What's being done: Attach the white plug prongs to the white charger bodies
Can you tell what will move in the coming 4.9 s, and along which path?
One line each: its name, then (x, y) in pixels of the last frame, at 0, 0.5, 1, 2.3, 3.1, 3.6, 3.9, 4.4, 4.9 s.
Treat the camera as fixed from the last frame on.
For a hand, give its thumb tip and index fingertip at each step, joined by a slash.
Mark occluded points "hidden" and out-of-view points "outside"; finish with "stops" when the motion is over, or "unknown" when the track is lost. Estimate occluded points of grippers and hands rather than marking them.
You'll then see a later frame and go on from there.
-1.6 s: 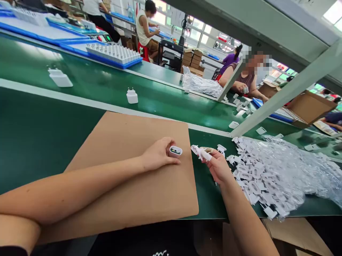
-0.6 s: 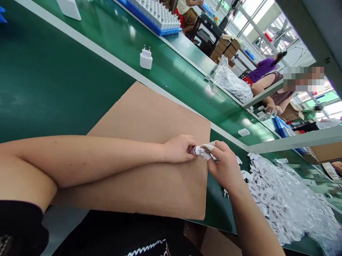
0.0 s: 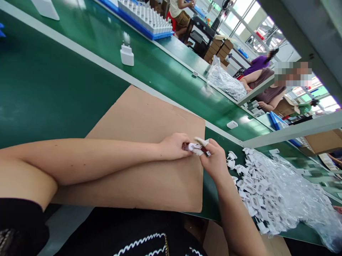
white charger body: (190, 147) (200, 106) (155, 78) stops
white charger body: (232, 124) (232, 124) (226, 120) (195, 149) (194, 149) (192, 146) (192, 103) (172, 91) (172, 91)
white charger body: hidden hidden (230, 120) (230, 120) (230, 120) (230, 120) (230, 120) (230, 120) (222, 127)
white plug prong cap: (196, 149) (203, 103) (156, 71) stops
white plug prong cap: hidden (205, 151) (203, 157) (201, 150) (200, 150) (197, 148) (194, 100) (175, 86) (175, 86)
white plug prong cap: hidden hidden hidden hidden hidden hidden (230, 155) (220, 155) (215, 154)
left hand: (194, 155)/(191, 152) (193, 110)/(190, 106) (223, 123)/(224, 113) (201, 154)/(200, 153) (200, 154)/(199, 152) (202, 155)/(200, 150) (198, 111)/(196, 105) (216, 113)/(213, 102) (216, 130)/(215, 121)
right hand: (199, 149)/(196, 148) (213, 158)/(206, 149) (212, 160)/(208, 151) (206, 150)/(200, 149) (207, 150)/(202, 151) (206, 150)/(207, 141) (227, 155)/(230, 150) (219, 155)/(222, 152) unknown

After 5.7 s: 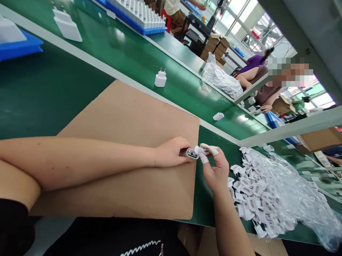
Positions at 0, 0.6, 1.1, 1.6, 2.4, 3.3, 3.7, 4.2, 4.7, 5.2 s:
white charger body: (191, 153) (183, 151) (183, 150) (182, 150) (184, 152) (153, 71) stops
white charger body: (219, 117) (219, 117) (219, 117) (219, 117) (219, 117) (176, 85) (196, 145) (187, 153) (182, 151) (176, 150)
white plug prong cap: (199, 151) (192, 152) (191, 152) (190, 152) (191, 153) (154, 64) stops
white plug prong cap: hidden hidden hidden hidden hidden (217, 158) (214, 162) (204, 159) (200, 151) (189, 150)
left hand: (192, 160)/(193, 154) (191, 159)/(189, 157) (191, 159)/(187, 158) (192, 160)/(186, 159) (192, 161)/(188, 159) (179, 90)/(177, 85) (194, 145)/(191, 141) (189, 164)/(188, 150) (184, 167)/(192, 150) (183, 157)/(185, 157)
right hand: (202, 152)/(203, 144) (200, 154)/(194, 152) (200, 154)/(194, 152) (201, 154)/(195, 156) (197, 155)/(196, 159) (217, 160)/(215, 155) (218, 158)/(211, 157) (205, 160)/(205, 153) (198, 152)/(199, 146) (195, 152)/(188, 145)

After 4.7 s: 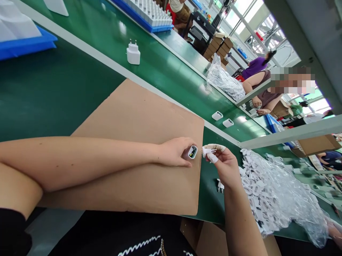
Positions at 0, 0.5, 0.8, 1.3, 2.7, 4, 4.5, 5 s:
white charger body: (192, 151) (181, 149) (180, 147) (184, 148) (115, 40) stops
white charger body: (217, 116) (217, 116) (217, 116) (217, 116) (193, 119) (194, 157) (191, 156) (190, 157)
white plug prong cap: (207, 152) (187, 148) (185, 147) (190, 149) (113, 29) stops
white plug prong cap: hidden hidden hidden hidden (218, 164) (204, 154) (197, 157) (196, 158)
left hand: (191, 166)/(198, 151) (190, 157)/(192, 157) (189, 157)/(190, 158) (191, 158)/(189, 159) (194, 125)/(192, 118) (193, 163)/(194, 159) (193, 162)/(194, 162) (193, 162)/(195, 162)
right hand: (206, 153)/(207, 147) (202, 152)/(196, 146) (201, 153)/(193, 147) (202, 155)/(193, 152) (222, 172)/(224, 158) (204, 160)/(205, 150) (202, 157)/(198, 152) (201, 157)/(197, 153)

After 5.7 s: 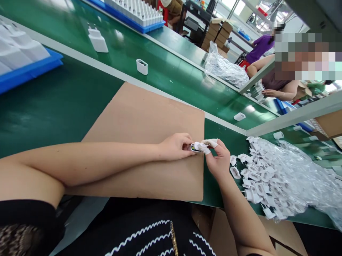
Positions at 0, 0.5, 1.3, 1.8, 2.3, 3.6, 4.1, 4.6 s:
white charger body: (193, 147) (191, 147) (201, 149) (183, 70) (196, 78) stops
white charger body: (142, 67) (142, 67) (142, 67) (142, 67) (114, 28) hidden hidden hidden
white charger body: hidden hidden (252, 118) (252, 118) (252, 118) (264, 123) (261, 125) (232, 135)
white charger body: hidden hidden hidden hidden (271, 119) (271, 119) (261, 117) (215, 120)
white plug prong cap: (199, 146) (196, 147) (202, 146) (185, 63) (200, 72) stops
left hand: (197, 154)/(197, 152) (196, 153)/(197, 152) (197, 146)/(193, 145) (177, 80)/(174, 71) (124, 34)/(108, 17) (250, 126)/(249, 120) (247, 128)/(247, 122) (206, 133)/(207, 126)
right hand: (204, 146)/(201, 143) (202, 146)/(198, 144) (206, 149)/(212, 138) (227, 164)/(226, 158) (227, 163)/(224, 161) (220, 159)/(221, 153) (220, 158)/(221, 154) (236, 159)/(238, 152)

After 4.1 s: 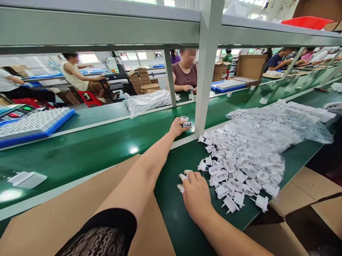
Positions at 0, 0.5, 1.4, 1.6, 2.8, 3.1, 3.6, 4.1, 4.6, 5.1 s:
white charger body: (187, 125) (120, 192) outside outside outside outside outside (86, 166) hidden hidden
white charger body: (184, 119) (131, 166) (144, 165) (144, 165) (144, 165) (144, 165) (144, 165) (144, 165) (149, 165) (141, 203)
white plug prong cap: hidden (164, 209) outside outside outside outside outside (82, 162) hidden hidden
white plug prong cap: hidden hidden hidden hidden hidden hidden hidden (165, 224) outside outside
left hand: (192, 129)/(189, 124) (142, 180)/(144, 168) (150, 217)/(150, 210) (148, 220)/(148, 208) (144, 217)/(145, 216) (144, 217)/(146, 214) (145, 217)/(146, 210) (129, 150)/(126, 143) (149, 174)/(154, 163) (140, 205)/(148, 195)
right hand: (182, 184)/(181, 177) (186, 178)/(185, 168) (155, 208)/(159, 195) (150, 206)/(155, 191) (146, 207)/(137, 210) (146, 207)/(140, 211) (145, 210)/(139, 201) (193, 190)/(194, 181) (167, 199)/(174, 186) (157, 207)/(166, 185)

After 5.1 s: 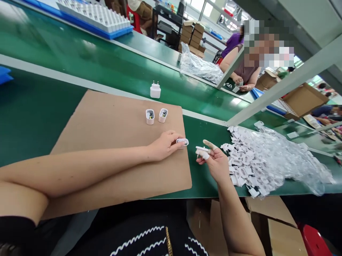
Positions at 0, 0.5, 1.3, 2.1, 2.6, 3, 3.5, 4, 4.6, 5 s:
white charger body: (150, 117) (150, 117) (150, 117) (150, 117) (150, 117) (150, 117) (165, 140) (170, 142) (171, 145) (171, 145)
white charger body: (182, 143) (182, 142) (175, 143) (179, 125) (149, 87) (138, 83) stops
white plug prong cap: (202, 152) (176, 133) (164, 135) (161, 122) (147, 79) (111, 66) stops
white plug prong cap: hidden hidden hidden hidden (207, 128) (198, 118) (188, 136) (181, 141) (175, 140) (175, 141)
left hand: (185, 143)/(185, 142) (182, 148)/(182, 143) (182, 147)/(181, 146) (179, 128)/(181, 122) (156, 88)/(147, 86) (147, 118)/(152, 101) (170, 148)/(158, 139) (171, 155)/(175, 131) (173, 151)/(173, 146) (171, 150)/(173, 146)
right hand: (199, 151)/(202, 143) (197, 141)/(190, 132) (190, 141)/(184, 144) (201, 150)/(209, 136) (212, 152)/(214, 147) (202, 125)/(200, 115) (186, 135)/(187, 125) (179, 141)/(179, 136) (179, 141)/(173, 134) (175, 143)/(172, 138)

